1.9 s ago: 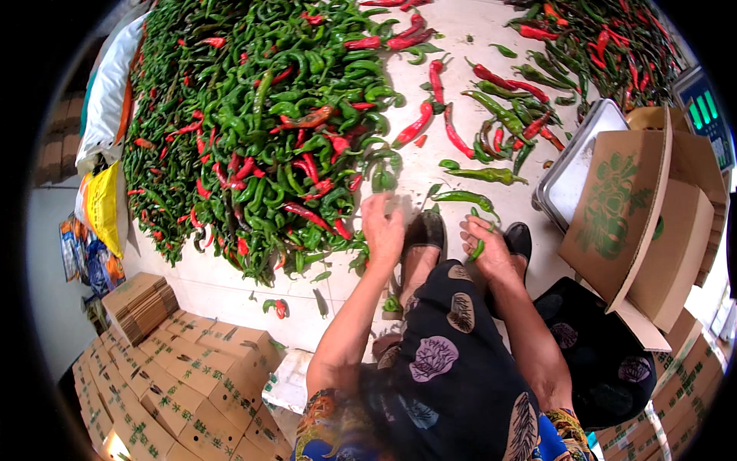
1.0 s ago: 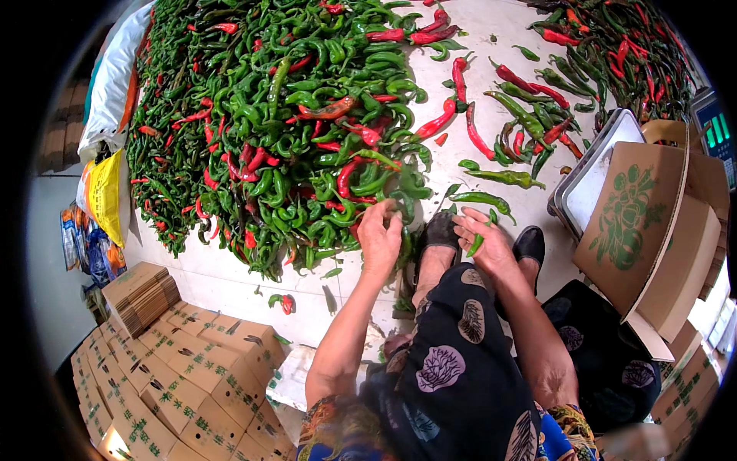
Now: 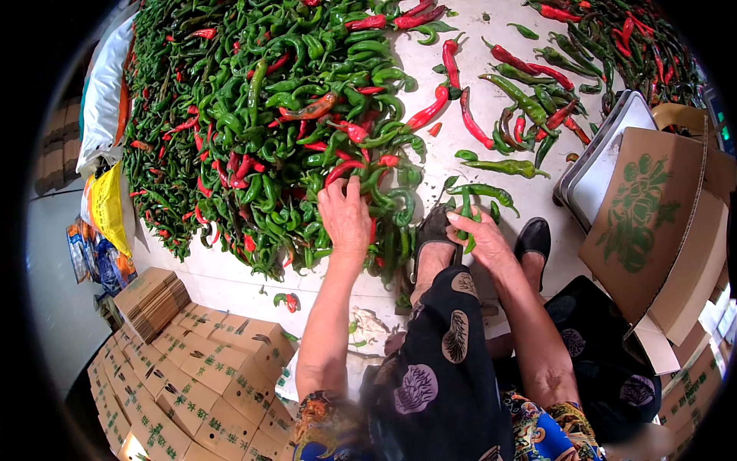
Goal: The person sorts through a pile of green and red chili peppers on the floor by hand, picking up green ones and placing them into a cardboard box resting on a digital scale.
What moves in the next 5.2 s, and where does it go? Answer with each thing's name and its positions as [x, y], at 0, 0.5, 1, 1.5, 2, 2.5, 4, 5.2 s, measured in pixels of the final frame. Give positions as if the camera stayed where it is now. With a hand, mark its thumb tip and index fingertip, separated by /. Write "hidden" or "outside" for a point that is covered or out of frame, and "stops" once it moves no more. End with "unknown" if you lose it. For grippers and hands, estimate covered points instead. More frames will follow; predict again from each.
bunch of green chili peppers: [466, 225] [439, 217] [463, 219] [449, 219] [468, 227] [485, 222] [626, 352] hidden
left hand: [362, 198]/[355, 181] [419, 228]/[418, 218] [408, 203]/[386, 180] [437, 230]/[431, 211] [430, 189]/[421, 175] [448, 218]/[450, 192] [336, 338]/[343, 319] [394, 207]/[380, 200]
right hand: [452, 216]/[451, 212] [435, 229]/[430, 217] [463, 214]/[461, 206] [447, 230]/[444, 218] [473, 215]/[468, 206] [507, 210]/[484, 193] [662, 359]/[663, 283] [459, 244]/[458, 233]

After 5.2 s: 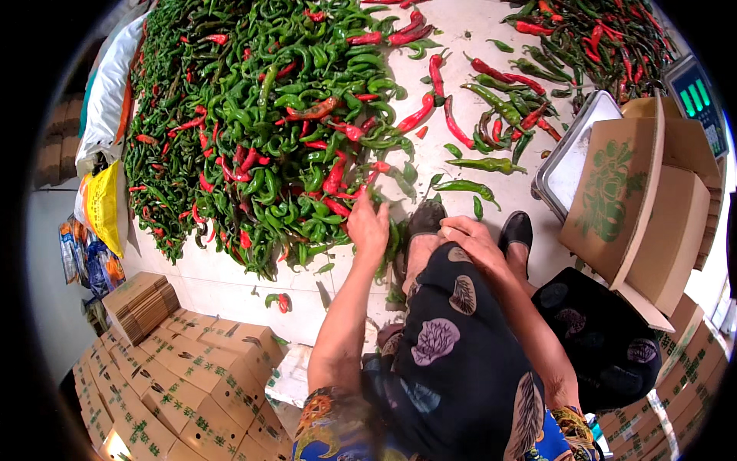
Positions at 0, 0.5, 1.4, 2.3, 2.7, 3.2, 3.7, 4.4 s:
bunch of green chili peppers: hidden [436, 213] [439, 215] [476, 201] [455, 209] [460, 203] [471, 206] [475, 196]
left hand: [383, 204]/[371, 197] [398, 233]/[399, 227] [404, 250]/[403, 245] [370, 258]/[364, 252] [391, 229]/[383, 226] [387, 104]/[391, 88] [363, 81]/[363, 55] [403, 103]/[411, 105]
right hand: [445, 230]/[444, 224] [433, 218]/[428, 218] [426, 227]/[427, 218] [458, 205]/[466, 200] [443, 216]/[442, 212] [455, 213]/[451, 198] [464, 210]/[463, 204] [468, 198]/[466, 192]

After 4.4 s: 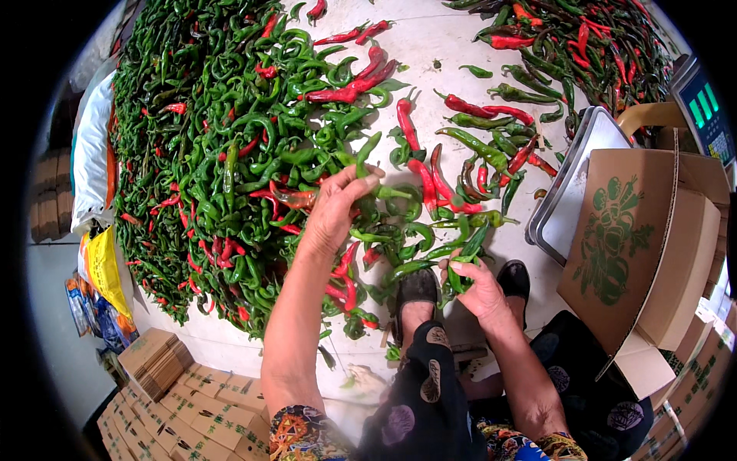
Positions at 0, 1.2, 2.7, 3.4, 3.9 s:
bunch of green chili peppers: [464, 260] [470, 259] [459, 272] [458, 275] [459, 287]
left hand: [372, 177]/[383, 173] [421, 244]/[410, 224] [464, 259]/[457, 231] [437, 281]/[438, 273] [414, 238]/[417, 220]
right hand: [457, 264]/[454, 256] [459, 269]/[455, 260] [441, 289]/[434, 265] [453, 285]/[449, 268] [450, 304]/[445, 286]

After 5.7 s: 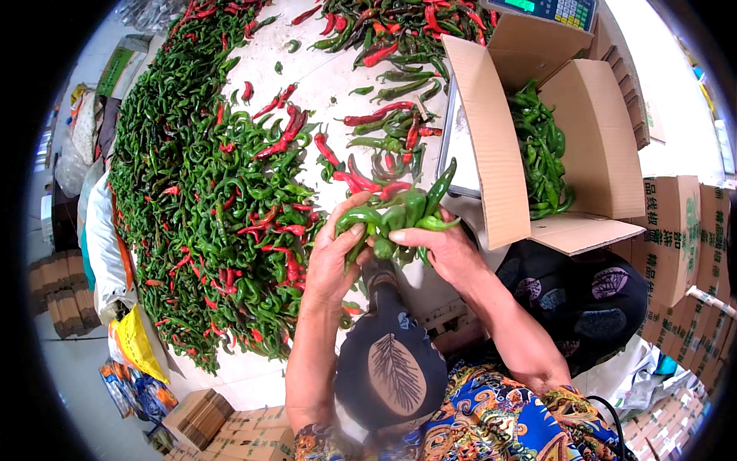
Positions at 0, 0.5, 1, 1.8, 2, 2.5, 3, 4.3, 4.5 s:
bunch of green chili peppers: [398, 217] [540, 147] hidden hidden hidden hidden hidden hidden hidden
bunch of green chili peppers: hidden hidden hidden [407, 242] [410, 238] [403, 226] [412, 222] [392, 239] [387, 241]
left hand: [362, 223]/[365, 196] [454, 156]/[446, 126] [366, 438]/[366, 436] [314, 211]/[310, 206] [356, 179]/[344, 174] [356, 186]/[362, 186] [313, 206]/[304, 197] [348, 218]/[344, 210] [280, 189]/[274, 179]
right hand: [398, 237]/[393, 209] [564, 187]/[605, 137] [420, 248]/[413, 243] [407, 250]/[404, 246] [407, 249]/[404, 244] [395, 232]/[399, 230] [400, 210]/[392, 214] [391, 227]/[385, 222] [386, 231]/[376, 226]

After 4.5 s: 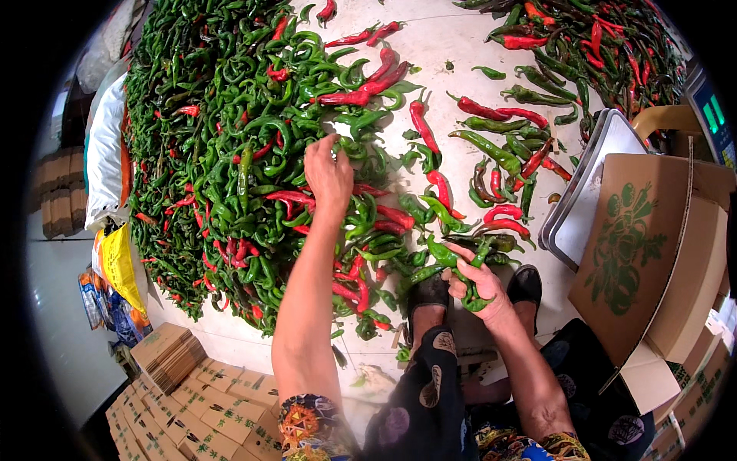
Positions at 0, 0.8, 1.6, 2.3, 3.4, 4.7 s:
bunch of green chili peppers: [459, 272] [454, 280] [467, 281] [454, 208] [430, 202] [469, 273]
left hand: [343, 153]/[339, 136] [351, 168]/[345, 159] [393, 173]/[379, 158] [413, 223]/[413, 197] [420, 210]/[409, 194] [465, 264]/[458, 226]
right hand: [464, 262]/[450, 245] [471, 269]/[460, 265] [467, 264]/[461, 262] [453, 213]/[469, 200] [439, 209]/[447, 206] [506, 278]/[502, 256]

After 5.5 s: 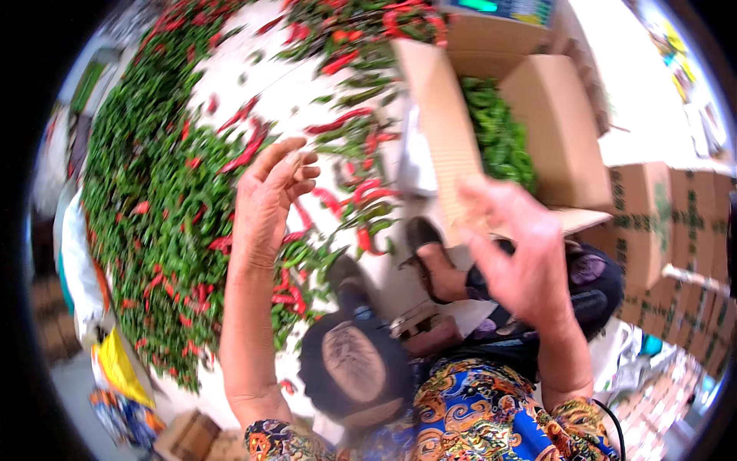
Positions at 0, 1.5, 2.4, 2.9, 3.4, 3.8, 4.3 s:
bunch of green chili peppers: hidden [348, 254] [348, 232] [347, 236] [353, 244] [348, 238] [340, 251]
left hand: [297, 160]/[306, 147] [286, 236]/[280, 229] [301, 229]/[290, 225] [244, 212]/[232, 200] [232, 207]/[213, 203] [276, 221]/[261, 209] [334, 266]/[337, 243]
right hand: [469, 231]/[467, 185] [338, 238]/[334, 236] [345, 232]/[346, 215] [352, 225]/[346, 218] [358, 229]/[352, 232] [353, 228]/[344, 228] [337, 230]/[333, 236]

